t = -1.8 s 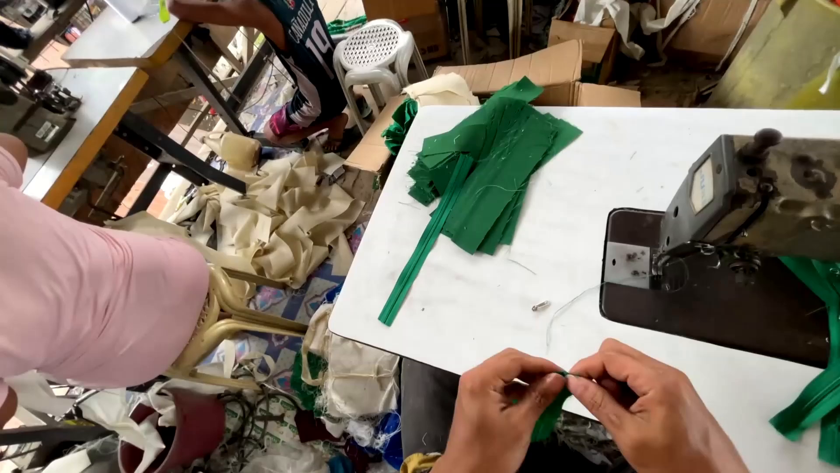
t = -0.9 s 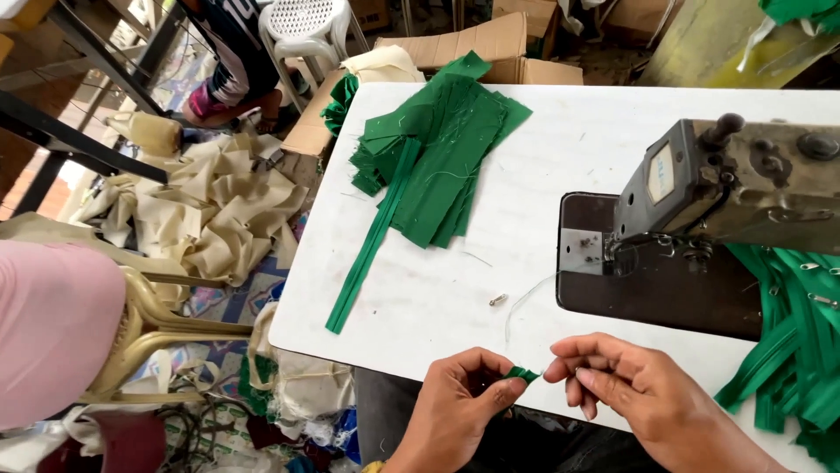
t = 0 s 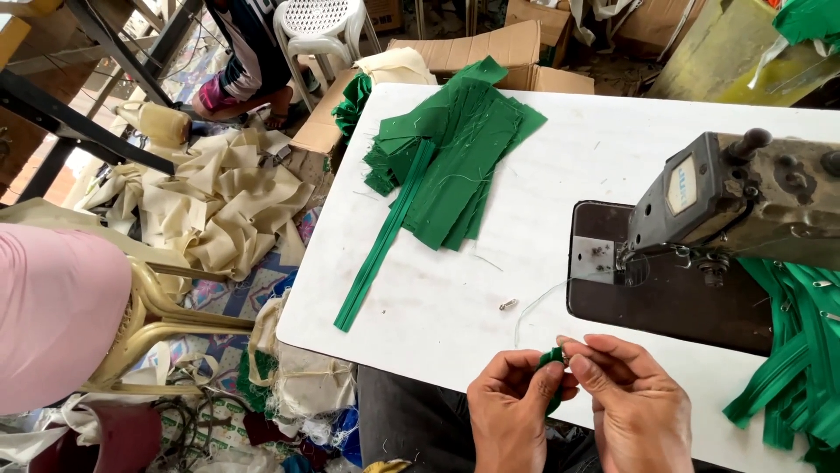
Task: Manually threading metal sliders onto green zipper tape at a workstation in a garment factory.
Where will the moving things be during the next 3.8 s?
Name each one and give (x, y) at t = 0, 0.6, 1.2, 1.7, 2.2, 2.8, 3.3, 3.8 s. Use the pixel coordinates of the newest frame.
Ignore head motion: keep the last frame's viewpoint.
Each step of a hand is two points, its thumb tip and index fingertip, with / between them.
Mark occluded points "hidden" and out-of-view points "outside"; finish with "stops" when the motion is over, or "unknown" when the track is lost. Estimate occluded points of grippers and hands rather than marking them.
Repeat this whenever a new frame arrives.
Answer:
green zipper tape: (553, 368) (563, 362) (570, 394) (560, 395) (559, 394) (566, 387) (585, 404) (577, 413)
small metal zipper slider: (566, 355) (574, 370) (595, 380) (588, 391) (587, 393) (589, 381) (601, 392) (584, 392)
left hand: (560, 361)/(551, 363) (565, 366)/(557, 366) (575, 398)/(571, 405) (575, 402)/(569, 406) (574, 405)/(572, 406) (584, 389)/(577, 391) (594, 390)/(591, 390) (582, 382)/(582, 386)
right hand: (574, 361)/(586, 341) (581, 378)/(584, 368) (609, 381)/(604, 348) (600, 388)/(597, 359) (592, 391)/(596, 364) (598, 384)/(611, 372) (606, 389)/(623, 379) (587, 405)/(580, 390)

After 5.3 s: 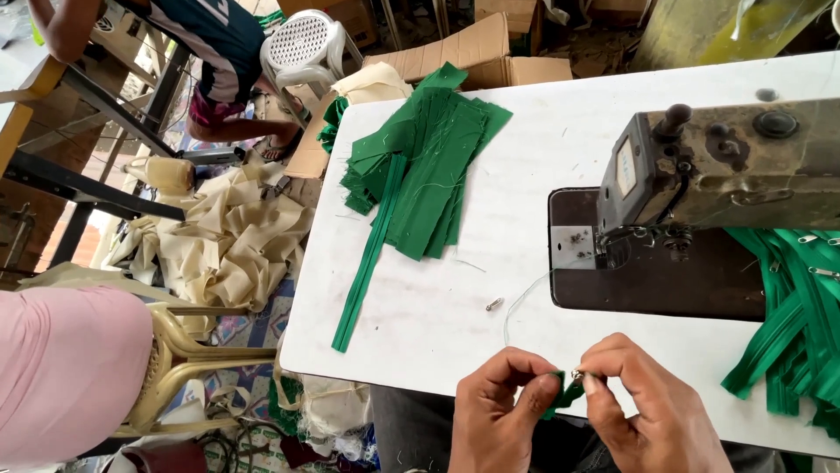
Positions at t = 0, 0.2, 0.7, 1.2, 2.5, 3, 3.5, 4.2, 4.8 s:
green zipper tape: (562, 393) (567, 391) (562, 393) (564, 396) (535, 397) (562, 392) (564, 383) (566, 390) (568, 383)
left hand: (557, 373)/(554, 378) (558, 377)/(559, 378) (556, 382)/(556, 382) (562, 386)/(564, 378) (572, 377)/(564, 374) (564, 380)/(549, 357) (563, 381)/(529, 367) (558, 374)/(521, 356) (563, 372)/(525, 369)
right hand: (591, 379)/(589, 380) (591, 384)/(589, 383) (579, 391)/(578, 396) (577, 392)/(573, 389) (575, 382)/(579, 386) (583, 379)/(590, 387) stops

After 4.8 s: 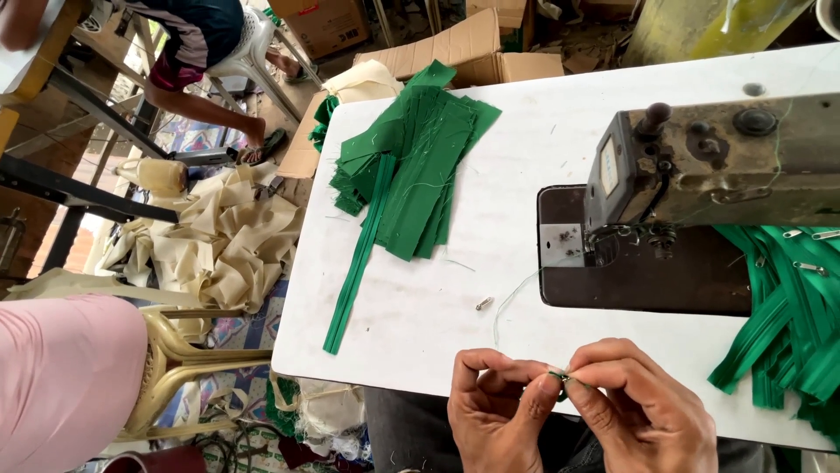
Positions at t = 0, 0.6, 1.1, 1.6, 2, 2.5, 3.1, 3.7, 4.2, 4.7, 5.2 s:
green zipper tape: (558, 386) (571, 404) (558, 386) (528, 404) (545, 391) (563, 378) (555, 395) (562, 393) (576, 391) (558, 393) (547, 408)
small metal zipper slider: (563, 376) (584, 377) (563, 381) (577, 395) (578, 390) (572, 372) (568, 377) (575, 385) (582, 387) (581, 392) (578, 402)
left hand: (553, 375)/(515, 372) (566, 373)/(522, 358) (557, 376)/(514, 376) (569, 389)/(514, 404) (579, 385)/(539, 437) (556, 367)/(537, 354) (562, 385)/(560, 375) (573, 384)/(570, 381) (581, 392)/(580, 388) (577, 399)/(573, 396) (579, 418)/(580, 400)
right hand: (570, 378)/(578, 392) (585, 381)/(591, 398) (571, 395)/(569, 406) (584, 386)/(587, 413) (584, 384)/(583, 406) (586, 370)/(582, 389) (581, 380)/(575, 393) (585, 388)/(586, 392) (589, 394)/(595, 403) (587, 390)/(595, 407) (589, 398)/(592, 417)

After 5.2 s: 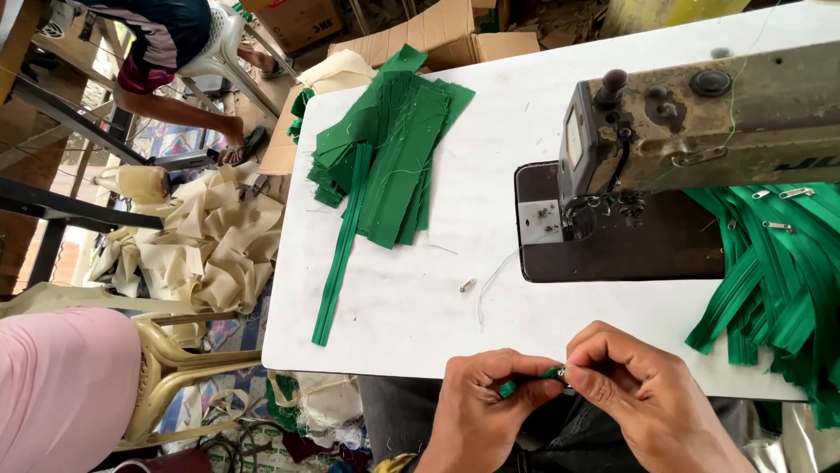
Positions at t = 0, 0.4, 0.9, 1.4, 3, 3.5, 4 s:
green zipper tape: (532, 380) (534, 387) (531, 387) (531, 390) (547, 379) (566, 367) (583, 357)
right hand: (571, 368)/(575, 386) (578, 376)/(586, 390) (578, 381)/(566, 363) (582, 376)/(578, 395) (572, 380)/(570, 394) unknown

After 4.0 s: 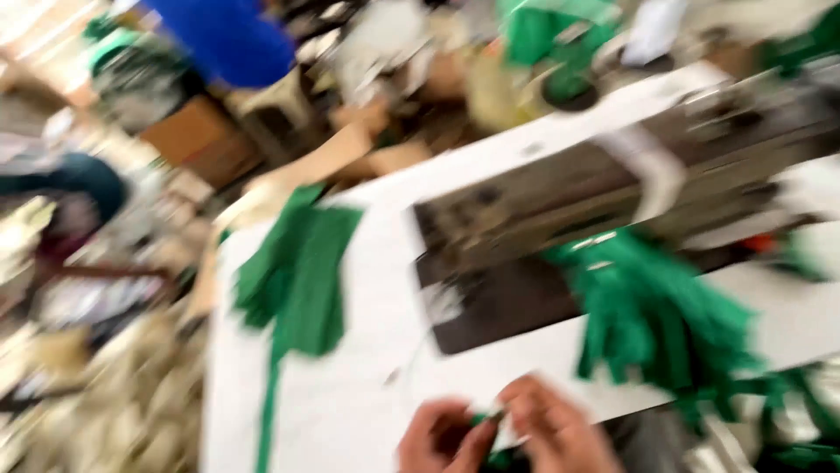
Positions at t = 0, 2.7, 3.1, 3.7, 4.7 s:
green zipper tape: (483, 420) hidden (473, 460) (474, 453) hidden

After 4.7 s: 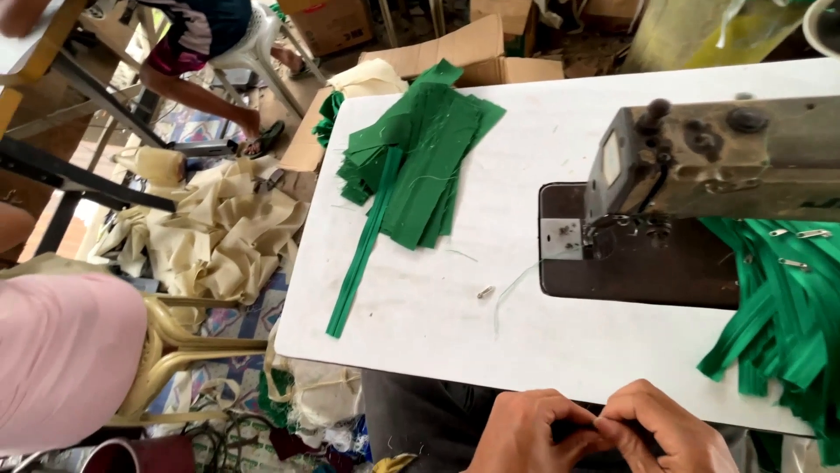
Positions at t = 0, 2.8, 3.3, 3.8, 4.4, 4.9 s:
green zipper tape: (365, 243) (365, 243) (371, 222) (383, 195) (361, 248) (481, 358)
left hand: (603, 435)/(607, 427) (405, 263)/(396, 253) (390, 180)/(386, 181) (398, 174)/(392, 171) (363, 224)/(368, 225) (477, 352)/(476, 356)
right hand: (601, 410)/(607, 433) (658, 361)/(656, 354) (500, 294)/(499, 300) (504, 298)/(487, 284) (525, 325)/(522, 326) (499, 323)/(499, 322)

